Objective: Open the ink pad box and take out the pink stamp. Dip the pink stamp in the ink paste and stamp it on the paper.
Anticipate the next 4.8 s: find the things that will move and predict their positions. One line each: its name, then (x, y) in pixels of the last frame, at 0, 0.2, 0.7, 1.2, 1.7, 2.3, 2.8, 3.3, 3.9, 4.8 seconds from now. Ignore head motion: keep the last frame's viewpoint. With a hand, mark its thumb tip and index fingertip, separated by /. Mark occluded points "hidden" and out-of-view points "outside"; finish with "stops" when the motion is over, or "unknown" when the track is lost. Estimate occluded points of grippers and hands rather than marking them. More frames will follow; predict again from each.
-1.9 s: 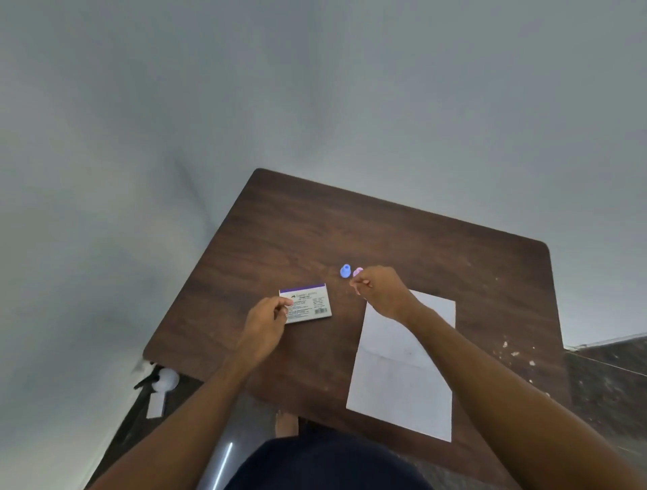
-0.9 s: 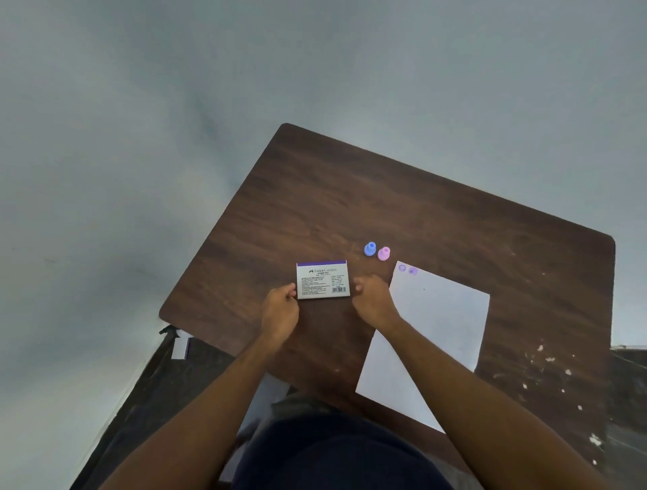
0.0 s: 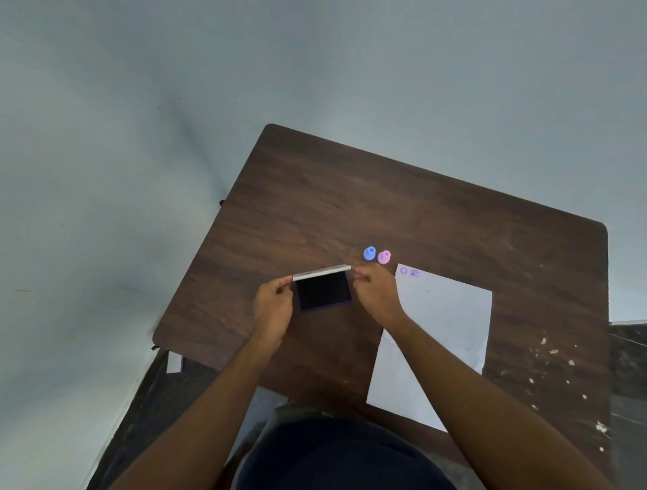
ink pad box with white hinged lid: (323, 286) (322, 276) (321, 268) (321, 269) (325, 263) stops
small pink stamp: (384, 257) (384, 257) (384, 257) (384, 257) (384, 257) (383, 265) (393, 277) (395, 280) (406, 277) (414, 267)
round pink stamp cap: hidden hidden hidden hidden hidden hidden (390, 276) (392, 279) (381, 277) (372, 274)
left hand: (286, 293)/(294, 279) (286, 285)/(294, 268) (296, 272)/(296, 258) (292, 270)/(292, 256) (309, 263)/(321, 254) (353, 263)/(357, 258) (395, 278)/(386, 270) (396, 280)/(387, 273) (384, 283)/(380, 272) (371, 273)/(366, 265)
right hand: (359, 274)/(351, 279) (349, 268)/(342, 263) (343, 266)/(337, 257) (345, 265)/(341, 261) (385, 251)/(393, 248) (387, 264)/(384, 269) (399, 276)/(387, 282) (402, 278)/(390, 284) (409, 278)/(399, 280) (415, 268)/(400, 265)

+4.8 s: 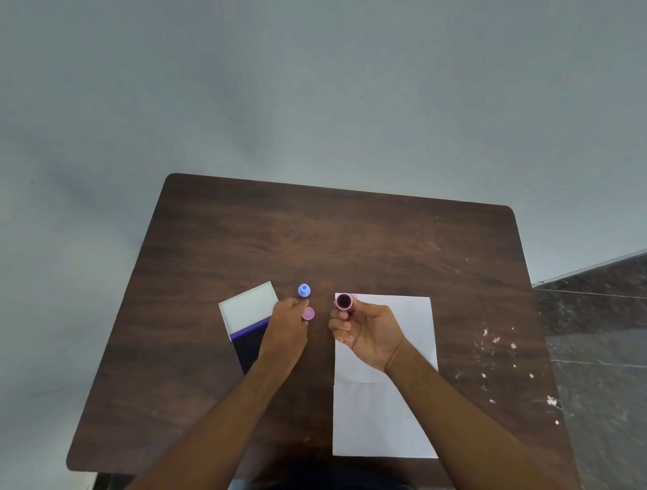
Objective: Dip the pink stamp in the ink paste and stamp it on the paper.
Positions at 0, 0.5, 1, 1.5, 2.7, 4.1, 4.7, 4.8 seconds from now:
small pink stamp: (344, 302) (327, 302) (324, 304) (315, 304) (296, 314) (261, 342) stops
left hand: (307, 313)/(302, 305) (337, 315)/(320, 291) (329, 316)/(314, 298) (325, 315)/(305, 293) (301, 323)/(283, 307) (265, 357)/(243, 327) stops
right hand: (345, 302)/(331, 302) (331, 300)/(311, 297) (329, 300)/(309, 298) (320, 305)/(301, 300) (300, 315)/(284, 312) (257, 350)/(265, 332) stops

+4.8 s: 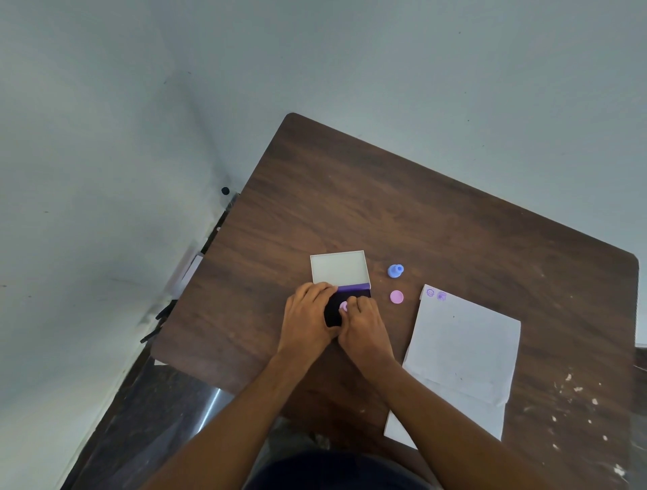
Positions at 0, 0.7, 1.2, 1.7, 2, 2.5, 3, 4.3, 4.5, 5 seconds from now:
small pink stamp: (344, 306) (342, 306) (422, 313) (466, 309) (465, 306) (458, 305) stops
left hand: (344, 320)/(330, 285) (341, 325)/(329, 288) (369, 323)/(370, 310) (446, 313)/(437, 290) (452, 312)/(443, 290) (449, 307)/(440, 291) (445, 308)/(437, 291) stops
right hand: (339, 312)/(348, 297) (335, 317)/(341, 297) (422, 312)/(419, 317) (466, 304)/(463, 316) (463, 300)/(463, 308) (456, 301)/(455, 306) (454, 301)/(455, 304) (452, 296)/(454, 303) stops

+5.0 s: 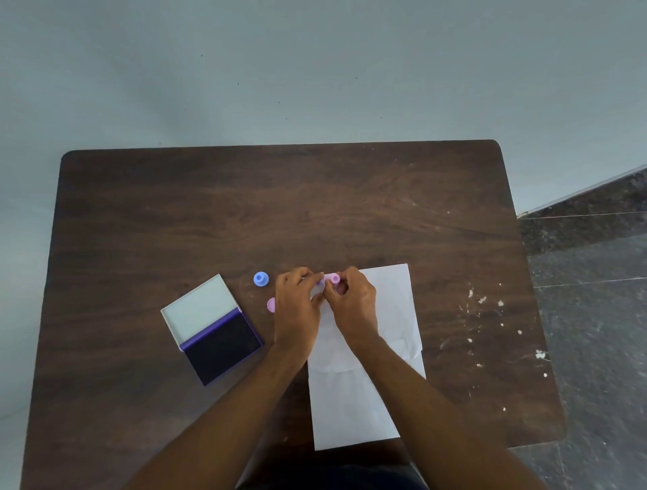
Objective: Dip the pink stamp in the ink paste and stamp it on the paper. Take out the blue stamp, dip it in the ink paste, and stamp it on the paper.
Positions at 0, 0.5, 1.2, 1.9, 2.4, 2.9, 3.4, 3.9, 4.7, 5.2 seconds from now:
small pink stamp: (335, 279) (349, 285) (293, 302) (296, 301) (291, 298) (285, 301) (285, 303) (283, 298) (274, 290) (267, 294)
left hand: (324, 291)/(315, 277) (327, 291)/(315, 273) (284, 320)/(271, 304) (273, 303)/(261, 295) (287, 312)/(276, 300) (284, 305)/(270, 288) (283, 303)/(267, 291) (276, 307)/(258, 284) (219, 308)/(222, 306) (206, 317)/(209, 313)
right hand: (326, 276)/(334, 281) (339, 284)/(350, 286) (304, 298)/(295, 297) (303, 304)/(297, 302) (300, 299)/(293, 296) (291, 298)/(285, 296) (290, 297)/(284, 297) (291, 293)/(287, 291) (265, 285)/(278, 271) (251, 279)/(263, 274)

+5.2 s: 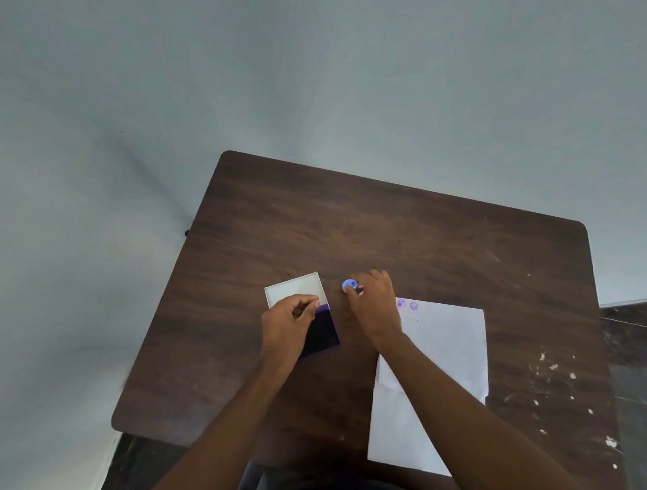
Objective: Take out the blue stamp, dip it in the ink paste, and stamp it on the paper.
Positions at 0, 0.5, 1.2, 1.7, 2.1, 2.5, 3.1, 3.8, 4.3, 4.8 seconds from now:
small blue stamp: (350, 286) (330, 301) (327, 312) (329, 311) (324, 312) (320, 313) (321, 312) (309, 326) (309, 327) (308, 332)
round blue stamp cap: hidden (324, 301) (320, 314) (296, 312) (277, 327) (266, 335) stops
left hand: (314, 301)/(314, 299) (328, 312)/(323, 292) (324, 323)/(319, 299) (302, 323)/(291, 306) (280, 337)/(275, 318) (265, 344)/(264, 327) (272, 337)/(262, 320) (316, 335)/(301, 314) (304, 355)/(280, 314) (309, 356)/(287, 315)
right hand: (347, 283)/(355, 282) (338, 299)/(331, 303) (326, 310)/(313, 310) (328, 311)/(320, 312) (322, 313)/(311, 312) (317, 314)/(304, 309) (320, 315)/(307, 307) (313, 323)/(295, 319) (302, 327)/(311, 327) (299, 335)/(311, 324)

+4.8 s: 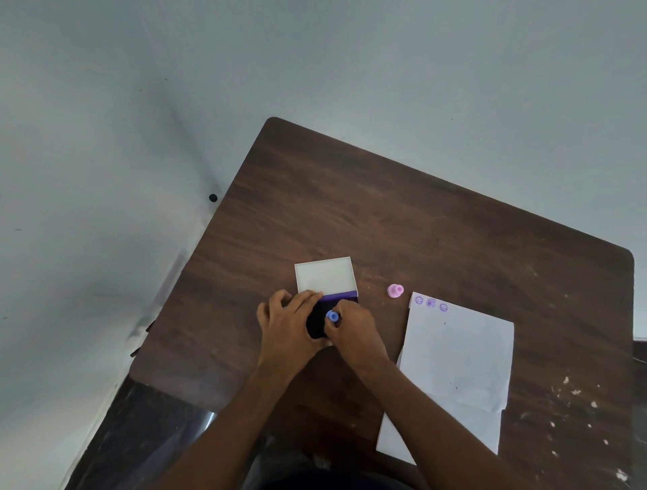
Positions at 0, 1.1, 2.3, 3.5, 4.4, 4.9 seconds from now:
small blue stamp: (333, 316) (332, 318) (386, 313) (463, 315) (455, 315) (456, 312)
left hand: (333, 341)/(316, 296) (332, 336)/(315, 296) (387, 325)/(378, 302) (450, 322)/(438, 303) stops
right hand: (325, 318)/(336, 309) (322, 322)/(334, 310) (388, 311)/(368, 299) (457, 312)/(465, 317) (451, 311)/(455, 313) (448, 308)/(456, 315)

